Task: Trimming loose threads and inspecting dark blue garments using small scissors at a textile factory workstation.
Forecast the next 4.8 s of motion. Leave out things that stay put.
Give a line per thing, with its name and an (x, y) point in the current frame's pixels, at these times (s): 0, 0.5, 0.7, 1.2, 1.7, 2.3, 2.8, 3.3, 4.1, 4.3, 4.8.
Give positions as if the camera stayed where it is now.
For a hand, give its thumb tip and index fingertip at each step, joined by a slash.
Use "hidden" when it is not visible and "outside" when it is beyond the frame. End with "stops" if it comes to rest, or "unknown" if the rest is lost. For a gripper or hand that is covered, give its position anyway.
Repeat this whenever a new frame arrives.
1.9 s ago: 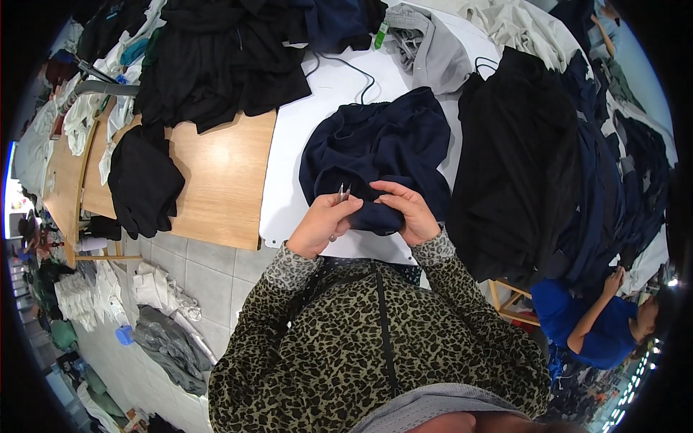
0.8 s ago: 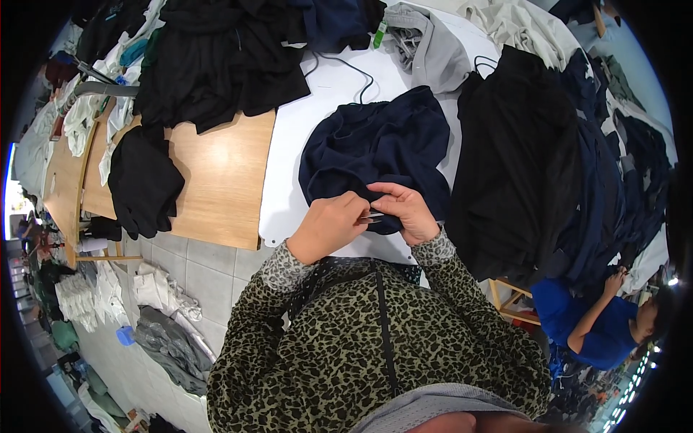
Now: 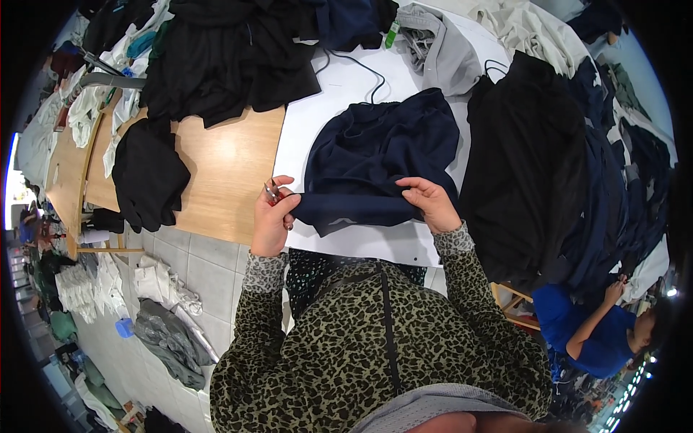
navy blue drawstring pants: (383, 157) (383, 157) (383, 157) (387, 155) (386, 153) (381, 164) (377, 169) (387, 159) (383, 164) (375, 169) (374, 167)
small red thread snips: (274, 196) (284, 196) (292, 199) (306, 196) (310, 193) (278, 235) (292, 229) (304, 227) (301, 240) (255, 246) (296, 237)
left hand: (298, 197)/(291, 181) (307, 200)/(302, 187) (314, 204)/(311, 189) (328, 206)/(330, 189) (331, 201)/(332, 187) (288, 237)/(290, 231) (317, 224)/(312, 219) (333, 223)/(321, 202) (324, 232)/(320, 222) (256, 231)/(253, 225) (321, 239)/(314, 219)
right hand: (405, 194)/(397, 183) (408, 195)/(401, 183) (403, 197)/(398, 186) (355, 210)/(343, 186) (364, 210)/(350, 184) (392, 242)/(384, 235) (349, 279)/(342, 275) (378, 213)/(364, 211) (369, 227)/(355, 228) (372, 232)/(369, 224) (386, 237)/(388, 225)

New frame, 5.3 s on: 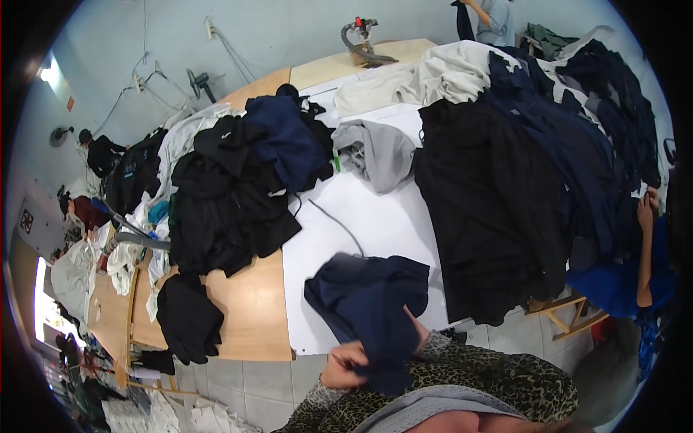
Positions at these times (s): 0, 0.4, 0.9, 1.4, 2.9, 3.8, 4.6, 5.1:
navy blue drawstring pants: (370, 306) (385, 290) (383, 292) (382, 294) (376, 288) (373, 291) (380, 289) (382, 299)
small red thread snips: (344, 363) (293, 367) (310, 357) (312, 306) hidden (309, 263) (341, 265) (351, 291)
left hand: (364, 378)/(362, 364) (317, 378)/(315, 377) (320, 355)/(321, 349) (325, 301)/(321, 295) (335, 273)/(326, 268) (320, 254)/(321, 262) (362, 268)/(358, 265) (369, 297)/(367, 279)
right hand: (401, 302)/(376, 322) (409, 244)/(400, 241) (391, 301)/(389, 268) (416, 279)/(414, 263) (392, 316)/(386, 311) (410, 315)/(407, 311) (385, 303)/(389, 289) (399, 299)/(391, 300)

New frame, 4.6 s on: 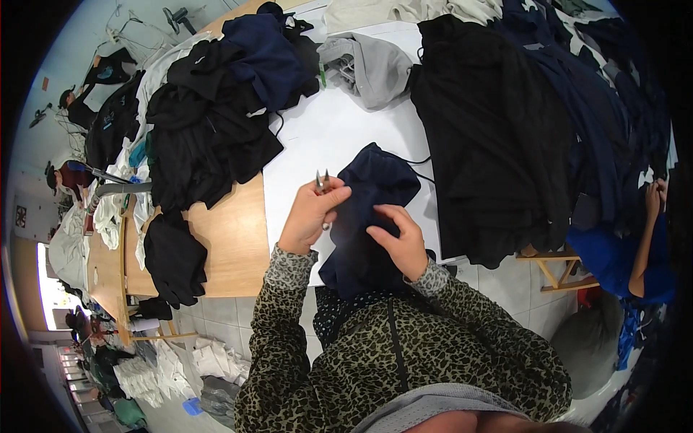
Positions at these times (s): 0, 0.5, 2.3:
navy blue drawstring pants: (366, 214) (368, 226) (543, 212)
small red thread snips: (323, 187) (334, 216) (321, 162)
left hand: (346, 190)/(342, 187) (353, 223)/(352, 203) (342, 161)/(345, 150)
right hand: (372, 230)/(377, 215) (387, 227)/(378, 228) (576, 168)/(592, 154)

